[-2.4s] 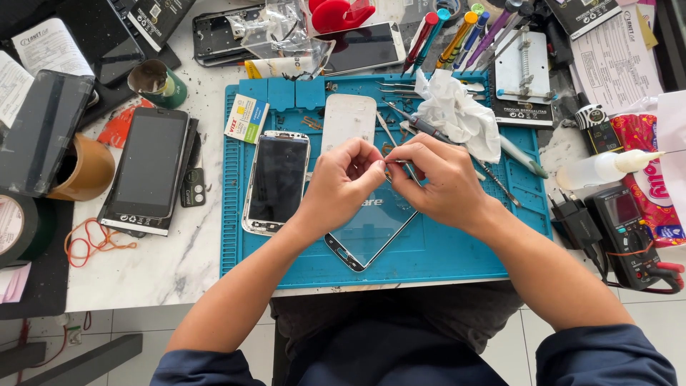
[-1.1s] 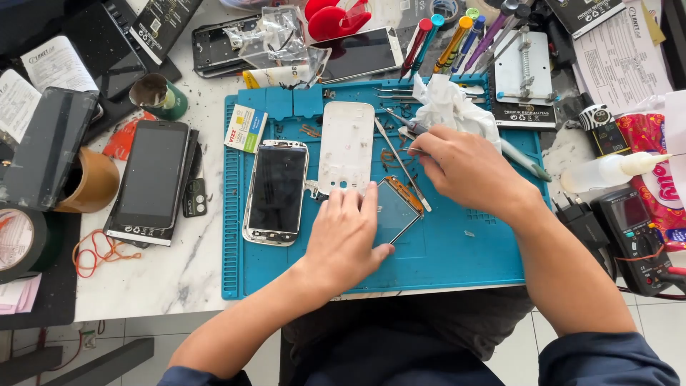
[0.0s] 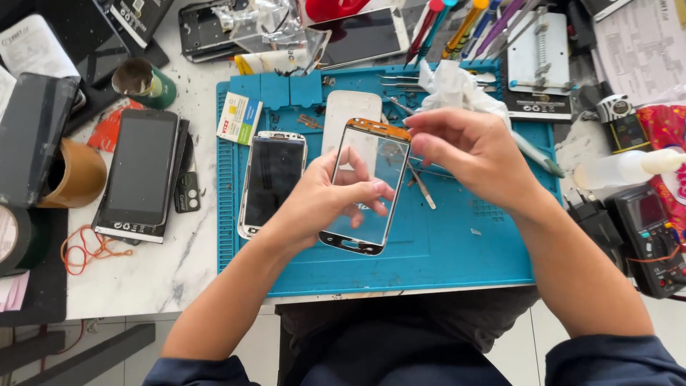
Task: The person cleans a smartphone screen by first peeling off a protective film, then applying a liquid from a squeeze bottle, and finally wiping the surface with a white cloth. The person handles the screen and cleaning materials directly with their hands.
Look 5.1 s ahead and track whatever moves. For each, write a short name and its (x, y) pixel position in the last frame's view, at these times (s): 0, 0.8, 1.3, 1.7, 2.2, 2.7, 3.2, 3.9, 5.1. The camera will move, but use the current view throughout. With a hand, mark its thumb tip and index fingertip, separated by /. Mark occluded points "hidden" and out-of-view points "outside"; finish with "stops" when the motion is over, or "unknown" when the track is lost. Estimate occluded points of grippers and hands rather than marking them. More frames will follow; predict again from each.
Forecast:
clear phone screen glass with orange strip: (366, 187) (373, 189) (387, 193) (400, 178) (396, 188) (400, 180) (380, 196) (392, 196) (385, 190)
left hand: (386, 186)/(366, 182) (355, 158)/(371, 177) (366, 182)/(384, 180) (354, 155)/(349, 164) (379, 186)/(391, 151) (321, 139)/(330, 188) (380, 183)/(377, 161) (393, 183)/(388, 160) (383, 181)/(379, 158)
right hand: (413, 146)/(407, 124) (399, 154)/(390, 123) (409, 131)/(398, 136) (427, 117)/(416, 123) (420, 130)/(413, 133) (427, 124)/(417, 127) (397, 161)/(390, 132) (399, 137)/(394, 138) (410, 135)/(391, 135)

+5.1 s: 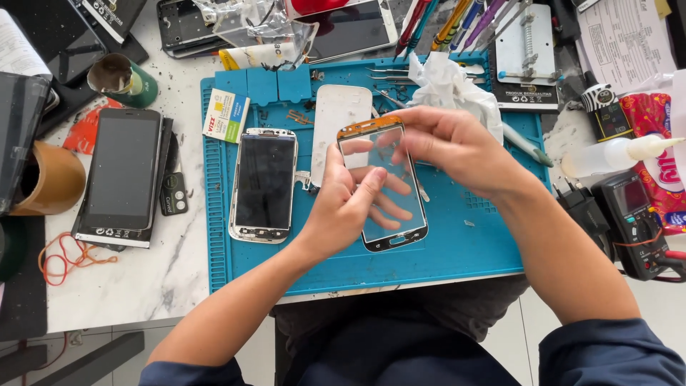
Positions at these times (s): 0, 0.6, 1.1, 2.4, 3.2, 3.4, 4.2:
clear phone screen glass with orange strip: (383, 183) (384, 189) (380, 190) (367, 202) stops
left hand: (380, 174)/(375, 151) (384, 178)/(379, 155) (389, 184)/(379, 154) (375, 204)/(386, 168) stops
right hand: (407, 127)/(387, 127) (397, 146)/(384, 122) (399, 151)/(384, 123) (407, 174)/(403, 164) stops

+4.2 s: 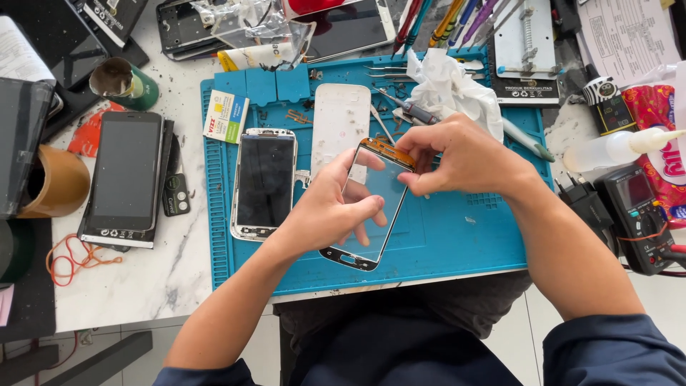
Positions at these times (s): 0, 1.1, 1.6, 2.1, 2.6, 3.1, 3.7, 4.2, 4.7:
clear phone screen glass with orange strip: (368, 205) (370, 209) (372, 198) (362, 183) (371, 183) (371, 161) (354, 130) (358, 133) (346, 152)
left hand: (377, 204)/(387, 168) (380, 208)/(391, 173) (384, 198)/(386, 166) (345, 149)/(355, 161) (339, 144)/(369, 161) (328, 140)/(360, 139) (382, 175)/(328, 112) (334, 134)/(347, 133) (312, 132)/(362, 101)
right hand: (406, 177)/(403, 166) (404, 175)/(414, 169) (403, 147)/(407, 152) (408, 135)/(420, 130) (388, 145)/(396, 134) (417, 109)/(404, 103) (390, 158)/(390, 148) (386, 168)/(386, 174) (392, 160)/(396, 176)

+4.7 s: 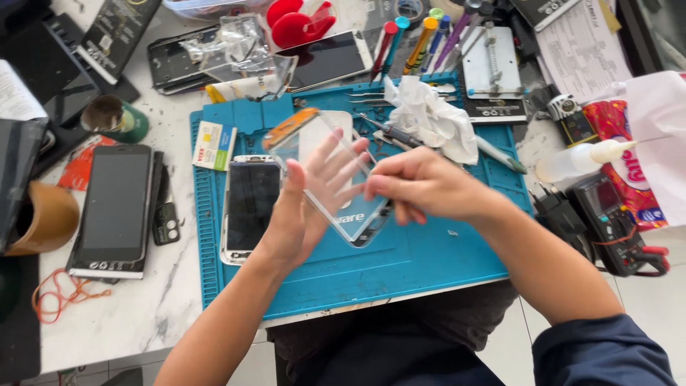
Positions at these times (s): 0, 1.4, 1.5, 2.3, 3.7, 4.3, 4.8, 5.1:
clear phone screen glass with orange strip: (327, 178) (346, 201) (350, 204) (348, 211) (346, 204) (342, 200) stops
translucent squeeze bottle: (579, 162) (569, 164) (527, 169) (400, 174) (387, 160) (551, 133) (568, 141) (534, 144)
left hand: (292, 162)/(340, 130) (304, 158)/(368, 169) (309, 159)/(362, 179) (305, 156)/(361, 193) (299, 154)/(357, 184) (290, 152)/(350, 179) stops
right hand: (371, 182)/(376, 198) (543, 162)/(585, 138) (516, 168)/(542, 139) (436, 162)/(429, 154) (442, 154)/(429, 142) (542, 145)/(587, 124) (535, 152)/(570, 148) (540, 155)/(582, 142)

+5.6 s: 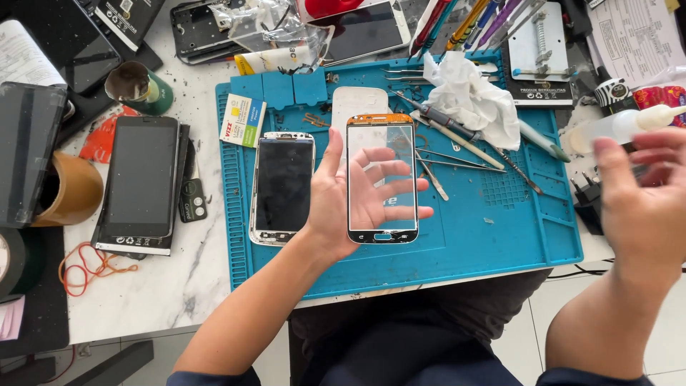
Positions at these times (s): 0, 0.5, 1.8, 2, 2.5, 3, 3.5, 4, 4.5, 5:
clear phone screen glass with orange strip: (382, 179) (378, 179) (377, 179) (378, 179) (374, 178) (376, 180) (369, 172) (375, 179) (377, 178) (380, 185)
white cloth: (472, 98) (444, 95) (488, 96) (416, 146) (410, 171) (372, 149) (370, 167) (372, 179) (371, 179) (375, 147)
left hand: (331, 130)/(390, 157) (328, 130)/(387, 156) (327, 130)/(386, 156) (330, 129)/(391, 145) (324, 131)/(381, 155) (319, 125)/(398, 127) (308, 123)/(385, 140) (310, 128)/(393, 147) (310, 129)/(393, 147) (314, 129)/(400, 144)
right hand: (601, 135)/(633, 137) (446, 119)/(453, 91) (535, 77)/(541, 58) (424, 137)/(424, 118) (401, 190)/(380, 181) (397, 174)/(372, 152) (396, 191)/(370, 169) (393, 207)/(364, 182) (390, 202)/(360, 182) (398, 175)/(368, 156)

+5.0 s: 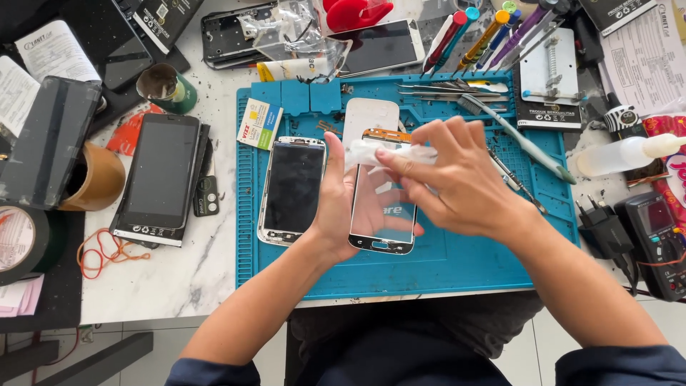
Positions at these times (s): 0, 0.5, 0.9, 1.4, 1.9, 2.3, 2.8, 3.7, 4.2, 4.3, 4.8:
clear phone screen glass with orange strip: (386, 191) (385, 187) (388, 194) (388, 194) (383, 179) (386, 176) (383, 178) (398, 181) (401, 184) (399, 185) (395, 194)
white cloth: (384, 155) (380, 161) (387, 159) (390, 155) (385, 174) (404, 163) (416, 171) (432, 177) (426, 174) (433, 175) (440, 177)
left hand: (327, 134)/(408, 154) (324, 132)/(405, 156) (328, 135)/(407, 156) (331, 135)/(411, 161) (342, 134)/(402, 149) (370, 146)/(405, 146) (376, 155)/(401, 147) (375, 145)/(421, 155) (354, 139)/(423, 152) (346, 139)/(420, 157) (335, 132)/(420, 164)
right hand: (404, 183)/(376, 164) (402, 188)/(376, 170) (415, 185)/(383, 168) (408, 188)/(382, 163) (399, 196)/(379, 175) (393, 182)/(385, 165) (377, 165)/(389, 128) (389, 168)/(398, 142) (387, 161)/(398, 142) (397, 158)/(401, 144) (402, 154)/(399, 150)

